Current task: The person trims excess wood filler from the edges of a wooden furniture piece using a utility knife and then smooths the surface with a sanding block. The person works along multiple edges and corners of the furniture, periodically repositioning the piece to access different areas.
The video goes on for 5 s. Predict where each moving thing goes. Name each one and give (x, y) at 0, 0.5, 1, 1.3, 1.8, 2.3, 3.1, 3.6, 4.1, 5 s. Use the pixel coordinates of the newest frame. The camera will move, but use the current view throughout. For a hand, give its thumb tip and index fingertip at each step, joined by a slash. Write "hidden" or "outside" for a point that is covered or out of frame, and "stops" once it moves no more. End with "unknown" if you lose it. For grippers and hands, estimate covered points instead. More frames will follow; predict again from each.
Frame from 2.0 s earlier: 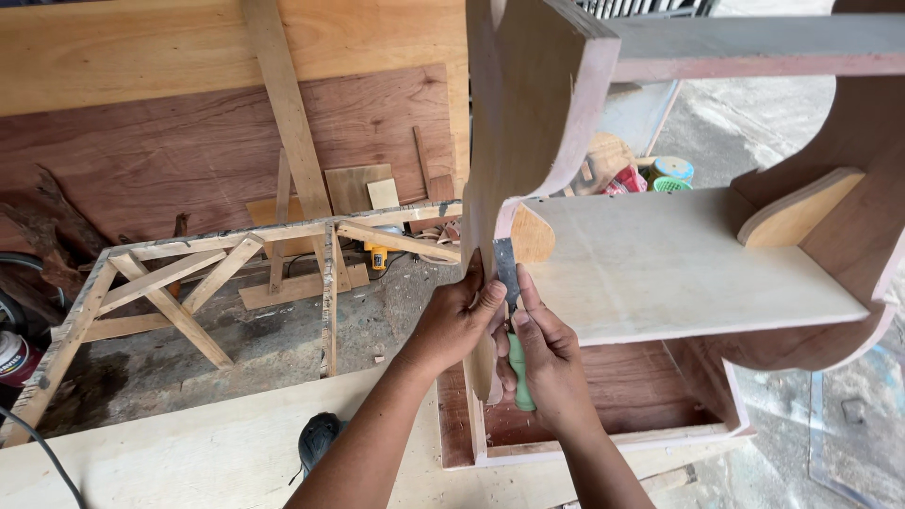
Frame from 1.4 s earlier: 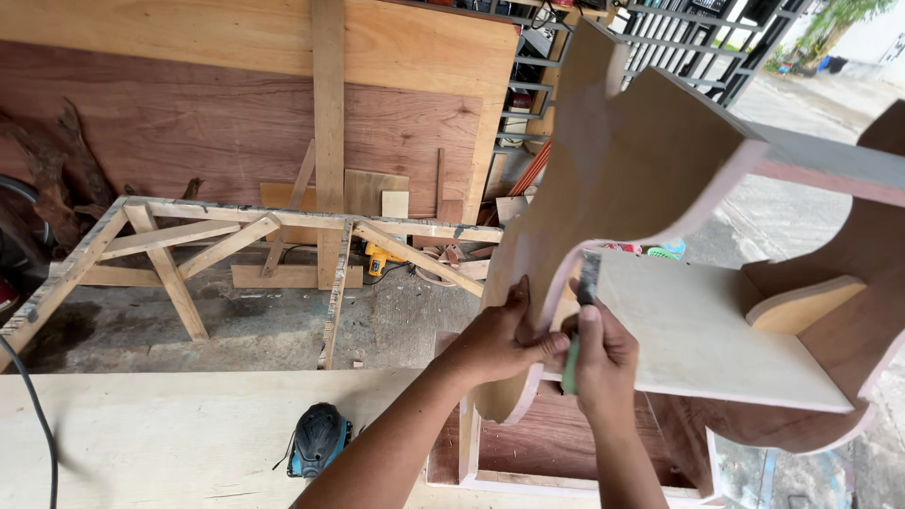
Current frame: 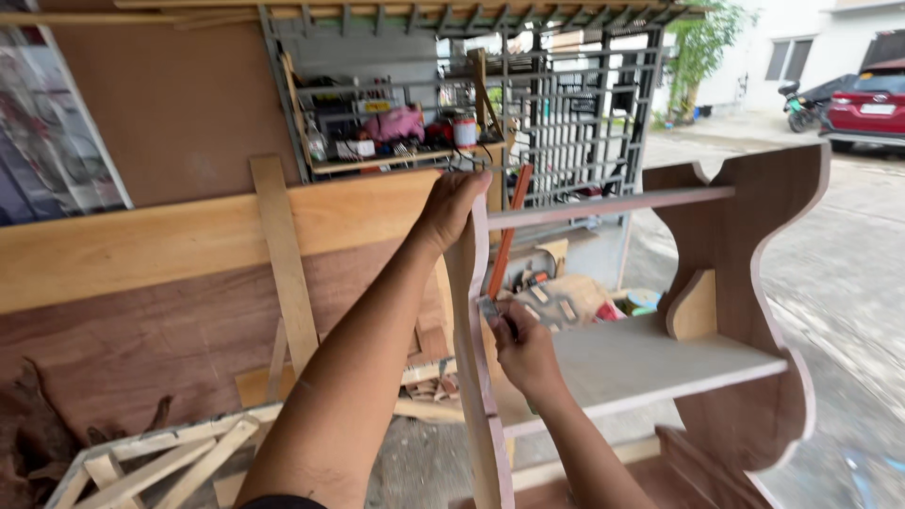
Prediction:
wooden shelf unit with curved sides: (636, 353) (617, 317) (608, 321) (605, 323) (602, 323) (604, 321) (606, 328) stops
green-handled utility knife: (506, 332) (478, 303) (471, 298) stops
left hand: (492, 177)/(468, 207) (463, 166)/(464, 203) (463, 167)/(464, 204) (461, 166)/(464, 204) (460, 167)/(463, 202) (459, 169)/(462, 203) stops
right hand: (499, 318)/(492, 319) (473, 298)/(470, 298) (470, 292)/(468, 294) (472, 295)/(472, 295) (469, 290)/(469, 293) (467, 292)/(466, 293) (476, 290)/(473, 297) (471, 290)/(469, 295) stops

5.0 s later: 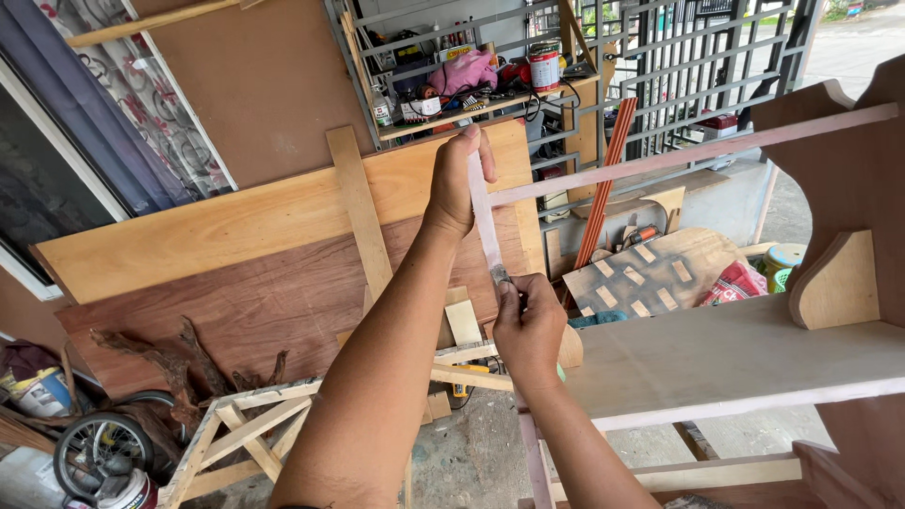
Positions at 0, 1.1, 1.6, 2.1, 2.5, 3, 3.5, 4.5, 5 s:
wooden shelf unit with curved sides: (714, 353) (690, 354) (703, 359) (703, 352) (714, 339) (713, 336) (706, 348) (710, 349) (713, 351)

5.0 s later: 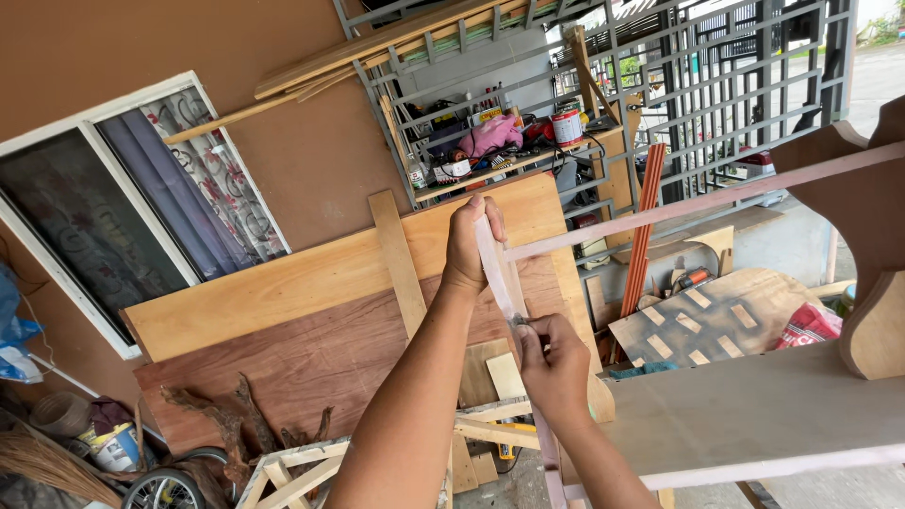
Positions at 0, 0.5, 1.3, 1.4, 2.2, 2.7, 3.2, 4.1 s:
wooden shelf unit with curved sides: (728, 396) (728, 396) (733, 402) (731, 400) (733, 408) (739, 415) (832, 446) outside
green-handled utility knife: (534, 339) (531, 331) (535, 338) (534, 339) (536, 337) (558, 368) (596, 420) outside
left hand: (477, 199)/(498, 234) (480, 198)/(497, 235) (484, 202)/(500, 237) (484, 202)/(501, 237) (481, 198)/(499, 237) (482, 209)/(501, 245) (564, 395)/(527, 237) outside/(535, 405)
right hand: (524, 328)/(528, 338) (529, 317)/(526, 331) (529, 328)/(529, 339) (528, 327)/(529, 338) (530, 323)/(528, 331) (545, 361)/(544, 372) (577, 406)/(578, 425) outside

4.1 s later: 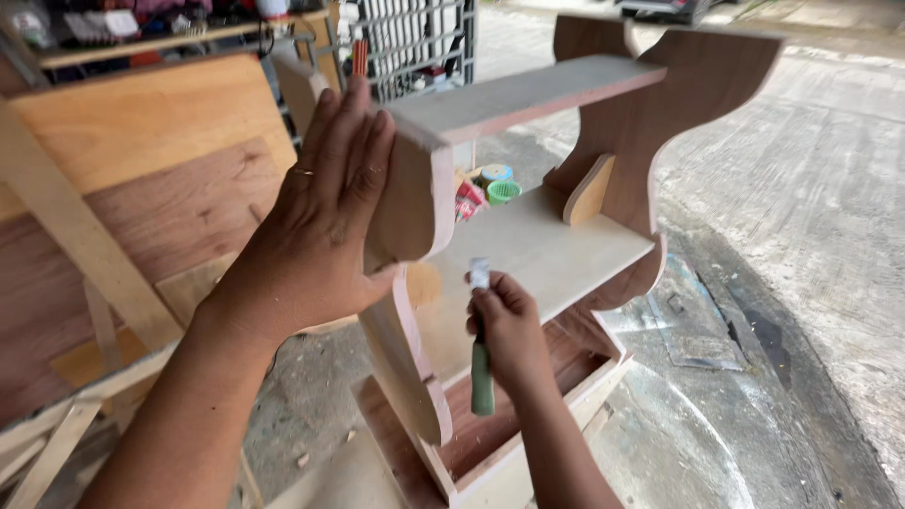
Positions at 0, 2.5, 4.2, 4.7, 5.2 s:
wooden shelf unit with curved sides: (523, 254) (449, 315) stops
green-handled utility knife: (481, 339) outside outside outside outside
left hand: (408, 262)/(391, 120) outside outside outside outside
right hand: (477, 288)/(463, 283) (488, 372)/(484, 363) outside unknown

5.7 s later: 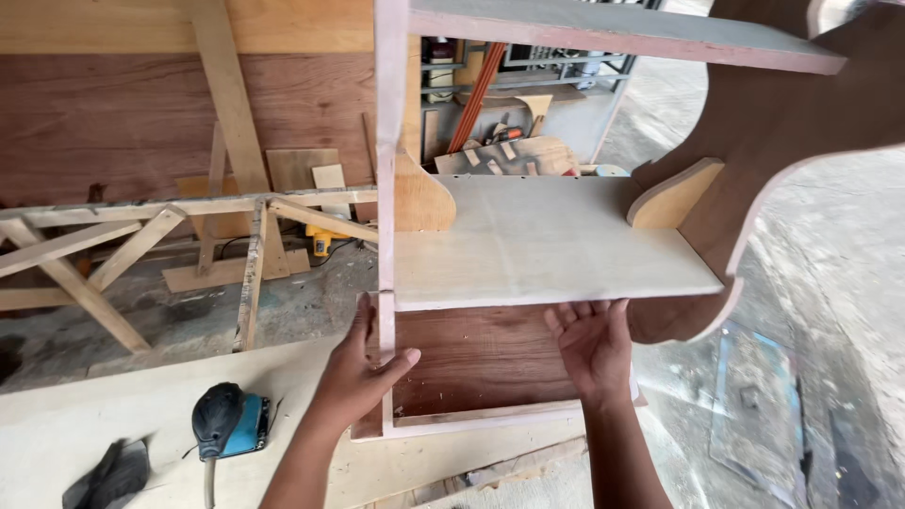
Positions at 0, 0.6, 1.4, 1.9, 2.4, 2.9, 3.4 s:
wooden shelf unit with curved sides: (559, 240) (570, 204) (469, 187) (399, 240) (381, 263) (367, 277) (392, 266)
blue and black palm sander: (229, 421) (229, 421) (229, 421) (229, 421) (229, 421) (229, 421) (253, 404)
left hand: (416, 352)/(359, 292) (434, 307)/(412, 264) (445, 289)/(429, 307) (369, 282)/(368, 295) (344, 288)/(349, 307) (322, 252)/(336, 286) (260, 415)/(224, 377)
right hand: (627, 300)/(599, 308) (628, 181)/(630, 178) (457, 104)/(468, 93) (362, 143)/(367, 132) (323, 181)/(328, 174) (333, 186)/(331, 186) (334, 189)/(346, 176)

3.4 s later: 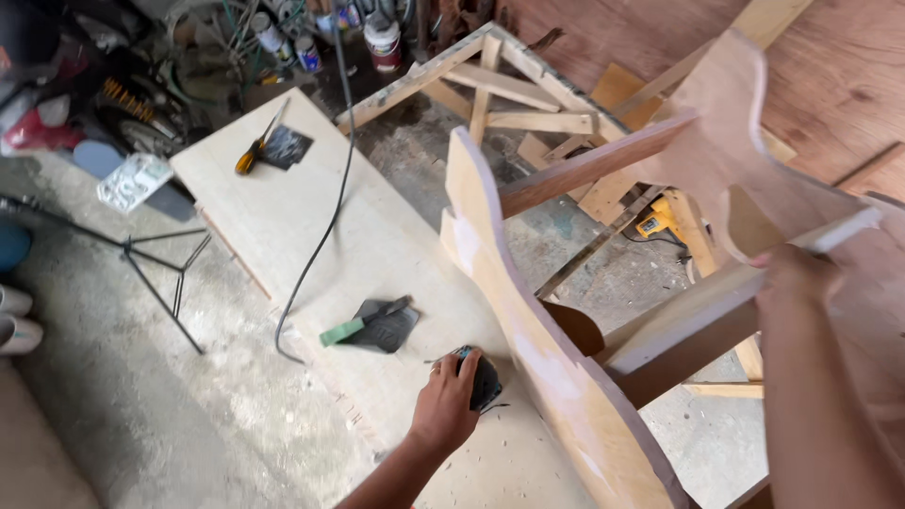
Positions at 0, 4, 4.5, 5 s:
wooden shelf unit with curved sides: (686, 318) (689, 475) (657, 456) (615, 433)
blue and black palm sander: (474, 379) (322, 277) stops
left hand: (471, 413)/(476, 353) (479, 485)/(399, 421) outside/(358, 500) (362, 363)/(369, 361)
right hand: (754, 255)/(790, 253) outside unknown

